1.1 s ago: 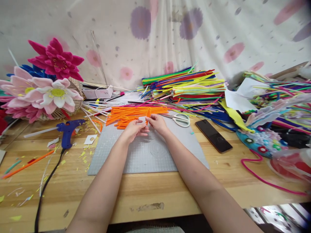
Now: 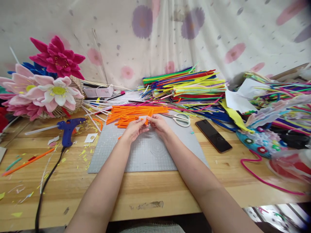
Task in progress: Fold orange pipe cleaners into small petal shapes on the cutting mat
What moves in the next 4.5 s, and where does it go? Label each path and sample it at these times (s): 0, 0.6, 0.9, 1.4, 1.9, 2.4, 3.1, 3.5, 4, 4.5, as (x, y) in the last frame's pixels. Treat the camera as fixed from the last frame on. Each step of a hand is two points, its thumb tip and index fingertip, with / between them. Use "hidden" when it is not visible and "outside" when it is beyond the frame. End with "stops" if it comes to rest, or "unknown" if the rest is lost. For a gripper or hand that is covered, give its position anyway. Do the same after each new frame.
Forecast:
orange pipe cleaner petal: (148, 118) (148, 115) (148, 115) (150, 116) (150, 114) (149, 113) (147, 115) (148, 114) (147, 115) (141, 113)
left hand: (147, 120)/(148, 121) (149, 120)/(148, 120) (150, 120)/(149, 121) (150, 122)/(149, 122) (147, 119)/(149, 118) (148, 116)/(146, 117) (151, 125)/(144, 117) (150, 122)/(146, 118) (149, 122)/(147, 123) (145, 117)/(142, 120)
right hand: (146, 117)/(151, 120) (146, 117)/(150, 120) (145, 117)/(151, 120) (146, 118)/(148, 120) (148, 115)/(150, 118) (147, 115)/(154, 118) (144, 119)/(150, 121) (145, 117)/(151, 120) (144, 118)/(149, 120) (143, 119)/(145, 122)

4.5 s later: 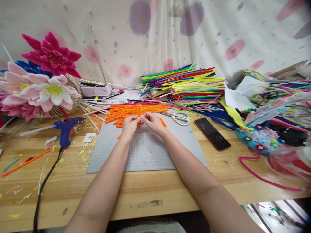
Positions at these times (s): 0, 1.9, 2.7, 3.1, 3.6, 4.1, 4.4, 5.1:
orange pipe cleaner petal: (139, 112) (147, 115) (146, 116) (149, 112) (148, 113) (147, 114) (147, 116) (147, 117)
left hand: (143, 116)/(140, 119) (148, 123)/(146, 124) (143, 122)/(145, 121) (146, 116)/(142, 114) (148, 120)/(147, 121) (148, 122)/(146, 123) stops

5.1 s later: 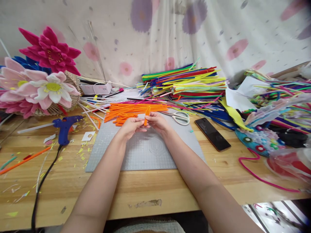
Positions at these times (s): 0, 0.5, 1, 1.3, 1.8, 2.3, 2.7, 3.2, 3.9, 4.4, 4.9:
orange pipe cleaner petal: (147, 116) (148, 115) (148, 115) (148, 116) (147, 116) (148, 116) (148, 114) (143, 114) (140, 121) (144, 122) (150, 123)
left hand: (146, 122)/(147, 123) (146, 121)/(149, 120) (145, 121)/(148, 121) (145, 122)/(148, 123) (145, 122)/(147, 123) (146, 122)/(147, 122) (149, 123)/(147, 124) (147, 121)/(147, 122) (139, 116)/(137, 116) (143, 120)/(143, 124) (147, 121)/(144, 126)
right hand: (144, 118)/(146, 118) (145, 116)/(147, 118) (145, 117)/(147, 118) (145, 118)/(146, 118) (144, 118)/(146, 119) (145, 117)/(146, 119) (144, 117)/(146, 118) (144, 116)/(145, 116) (140, 125)/(141, 128) (144, 121)/(145, 124) (145, 121)/(152, 124)

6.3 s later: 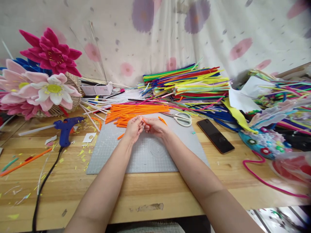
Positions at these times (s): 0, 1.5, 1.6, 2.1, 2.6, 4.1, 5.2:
left hand: (145, 115)/(141, 121) (145, 118)/(140, 119) (145, 118)/(140, 119) (144, 120)/(139, 122) (144, 118)/(141, 120) (144, 122)/(144, 123) (145, 116)/(141, 119)
right hand: (142, 117)/(144, 124) (143, 121)/(143, 122) (142, 121)/(142, 121) (142, 121)/(143, 121) (142, 121)/(142, 123) (146, 123)/(144, 124) (142, 124)/(143, 125)

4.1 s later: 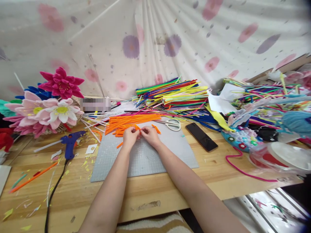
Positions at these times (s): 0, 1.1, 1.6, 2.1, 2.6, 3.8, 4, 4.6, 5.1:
left hand: (140, 131)/(139, 131) (140, 126)/(137, 128) (144, 127)/(139, 130) (143, 124)/(142, 129) (142, 125)/(139, 131) (143, 123)/(144, 124) (143, 124)/(144, 127) (143, 126)/(144, 126) (143, 123)/(144, 127)

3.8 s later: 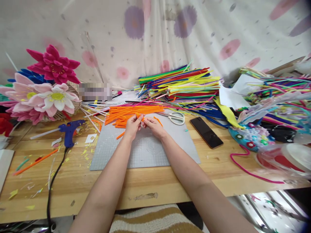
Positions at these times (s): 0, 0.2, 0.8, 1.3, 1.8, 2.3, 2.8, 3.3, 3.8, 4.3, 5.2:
orange pipe cleaner petal: (140, 118) (140, 117) (140, 118) (137, 119) (138, 119) (135, 121) (133, 121) (133, 120) (136, 120) (137, 119) (141, 119)
orange pipe cleaner petal: (159, 122) (159, 122) (159, 122) (159, 122) (159, 122) (159, 122) (159, 122) (159, 122) (159, 122) (152, 114) (144, 120)
left hand: (143, 115)/(145, 116) (143, 116)/(144, 119) (144, 118)/(145, 118) (143, 115)/(145, 119) (142, 115)/(142, 119) (138, 115)/(139, 118) (131, 116)/(131, 116) (140, 120)/(140, 122) (143, 123)/(142, 123) (143, 123)/(143, 122) (145, 125)/(146, 128)
right hand: (143, 120)/(142, 125) (143, 119)/(143, 125) (142, 120)/(143, 126) (140, 122)/(140, 127) (140, 121)/(141, 126) (139, 125)/(138, 128) (138, 125)/(138, 129) (136, 125)/(136, 128) (164, 120)/(157, 119) (149, 116)/(151, 117) (144, 118)/(144, 121)

